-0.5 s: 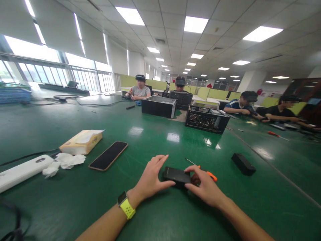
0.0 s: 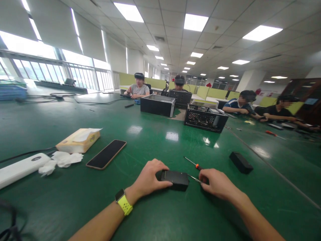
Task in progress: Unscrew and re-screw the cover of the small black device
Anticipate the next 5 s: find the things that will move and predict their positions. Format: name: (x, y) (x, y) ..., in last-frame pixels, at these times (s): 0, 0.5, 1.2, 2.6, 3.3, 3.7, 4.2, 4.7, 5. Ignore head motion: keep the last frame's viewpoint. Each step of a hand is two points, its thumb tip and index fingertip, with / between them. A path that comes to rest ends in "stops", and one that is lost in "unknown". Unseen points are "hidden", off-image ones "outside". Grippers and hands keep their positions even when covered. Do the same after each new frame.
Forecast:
orange and black screwdriver: (199, 167) (203, 163) (206, 165) (197, 158) (200, 161) (196, 159) (199, 160) (192, 164) (195, 170)
right hand: (203, 185)/(202, 184) (206, 167)/(206, 167) (213, 159)/(210, 160) (201, 154)/(199, 146) (200, 155)/(198, 145) (199, 155)/(197, 147) (200, 150)/(202, 156) (194, 157)/(194, 158) (196, 164)/(193, 154)

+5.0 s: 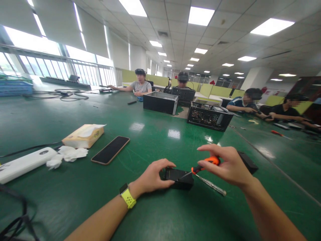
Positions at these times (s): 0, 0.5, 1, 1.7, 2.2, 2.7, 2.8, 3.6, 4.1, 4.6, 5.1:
clear silver tester screwdriver: (211, 185) (211, 185) (211, 185) (211, 185) (211, 185) (211, 185) (211, 185) (208, 185) (203, 184) (205, 187) (204, 189)
right hand: (201, 162)/(198, 152) (204, 166)/(200, 161) (204, 168)/(199, 159) (202, 168)/(198, 159) (199, 170)/(195, 160) (206, 160)/(206, 161) (205, 167)/(205, 166) (209, 188)/(207, 190) (200, 183)/(198, 185) (208, 190)/(208, 192) (194, 185)/(191, 168)

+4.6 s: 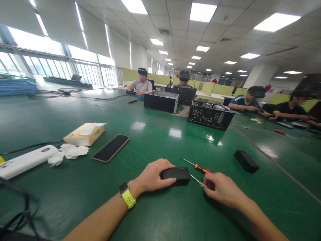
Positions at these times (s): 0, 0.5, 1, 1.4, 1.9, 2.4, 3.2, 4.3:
small black box device: (176, 177) (177, 177) (180, 182) (180, 182) (179, 182) (227, 157) (217, 150) (217, 150)
small black box device: (246, 161) (246, 161) (246, 161) (246, 161) (246, 161) (246, 161) (250, 152) (174, 184)
orange and black screwdriver: (201, 169) (201, 169) (201, 169) (201, 169) (201, 169) (201, 169) (201, 169) (214, 167)
left hand: (175, 181)/(176, 170) (175, 184)/(178, 168) (176, 187)/(178, 171) (174, 188)/(175, 173) (173, 189)/(175, 168) (168, 162)/(167, 159) (168, 163)/(168, 161) (176, 190)/(175, 174)
right hand: (207, 189)/(208, 191) (193, 184)/(191, 166) (187, 193)/(186, 174) (187, 194)/(186, 173) (185, 196)/(183, 174) (225, 157)/(234, 158) (258, 153)/(261, 153) (223, 159)/(217, 162)

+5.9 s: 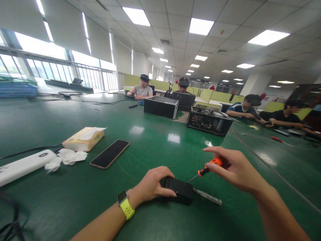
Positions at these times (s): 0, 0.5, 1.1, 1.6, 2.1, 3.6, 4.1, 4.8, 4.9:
orange and black screwdriver: (205, 170) (205, 172) (197, 175) (201, 180) (201, 162) (202, 178) stops
right hand: (208, 164)/(203, 154) (208, 159)/(211, 167) (204, 171)/(200, 165) (204, 172)/(201, 166) (209, 156)/(206, 155) (216, 204)/(219, 206) (209, 199)/(214, 205) (204, 207)/(210, 209) (204, 206)/(212, 209)

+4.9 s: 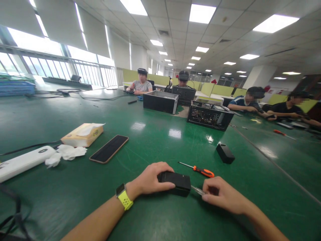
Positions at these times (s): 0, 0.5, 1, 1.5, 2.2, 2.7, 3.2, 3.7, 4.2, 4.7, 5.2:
small black box device: (225, 153) (225, 153) (225, 153) (225, 153) (225, 153) (225, 153) (225, 153) (221, 151) (176, 178) stops
small black box device: (176, 183) (175, 184) (176, 183) (174, 184) (174, 184) (226, 149) (244, 161) (249, 162) stops
orange and black screwdriver: (200, 171) (200, 171) (200, 171) (200, 171) (200, 171) (200, 171) (200, 171) (200, 171) (200, 171) (210, 159) (208, 165)
clear silver tester screwdriver: (202, 193) (198, 192) (207, 189) (201, 205) stops
left hand: (175, 187)/(174, 175) (175, 189)/(176, 176) (175, 190)/(176, 175) (175, 193)/(173, 175) (175, 194)/(174, 177) (167, 164)/(167, 161) (169, 168)/(169, 162) (169, 167)/(168, 162) (173, 185)/(173, 168) (173, 184)/(169, 172) (172, 183)/(169, 171)
right hand: (202, 198)/(210, 201) (198, 195)/(204, 201) (211, 197)/(219, 198) (182, 197)/(183, 171) (177, 192)/(178, 177) (228, 153)/(232, 152) (245, 154)/(264, 160) (221, 155)/(226, 153) (190, 182)/(188, 167) (220, 159)/(214, 159) (218, 161)/(214, 160)

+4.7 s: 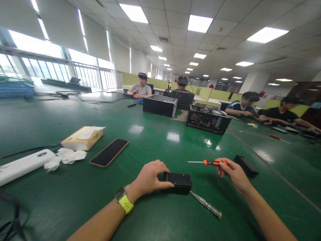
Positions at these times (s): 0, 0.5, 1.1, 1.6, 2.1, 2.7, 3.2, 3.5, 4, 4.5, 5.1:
small black box device: (178, 183) (177, 183) (175, 187) (174, 187) (175, 186) (172, 187) (175, 186) stops
orange and black screwdriver: (210, 163) (209, 169) (207, 170) (191, 161) (193, 162) (194, 162) (193, 160) (189, 164) (185, 163) stops
left hand: (174, 188)/(170, 176) (173, 187)/(170, 175) (170, 192)/(169, 178) (171, 193)/(169, 178) (171, 192)/(169, 177) (166, 193)/(166, 180) (171, 193)/(169, 179) stops
right hand: (219, 163)/(213, 163) (218, 165)/(214, 164) (218, 166)/(215, 164) (197, 155)/(201, 158) (200, 156)/(196, 150) (200, 160)/(196, 156) (199, 158)/(194, 148) (194, 155)/(195, 160) (192, 155)/(193, 160) (192, 156)/(194, 160) (195, 164)/(189, 159)

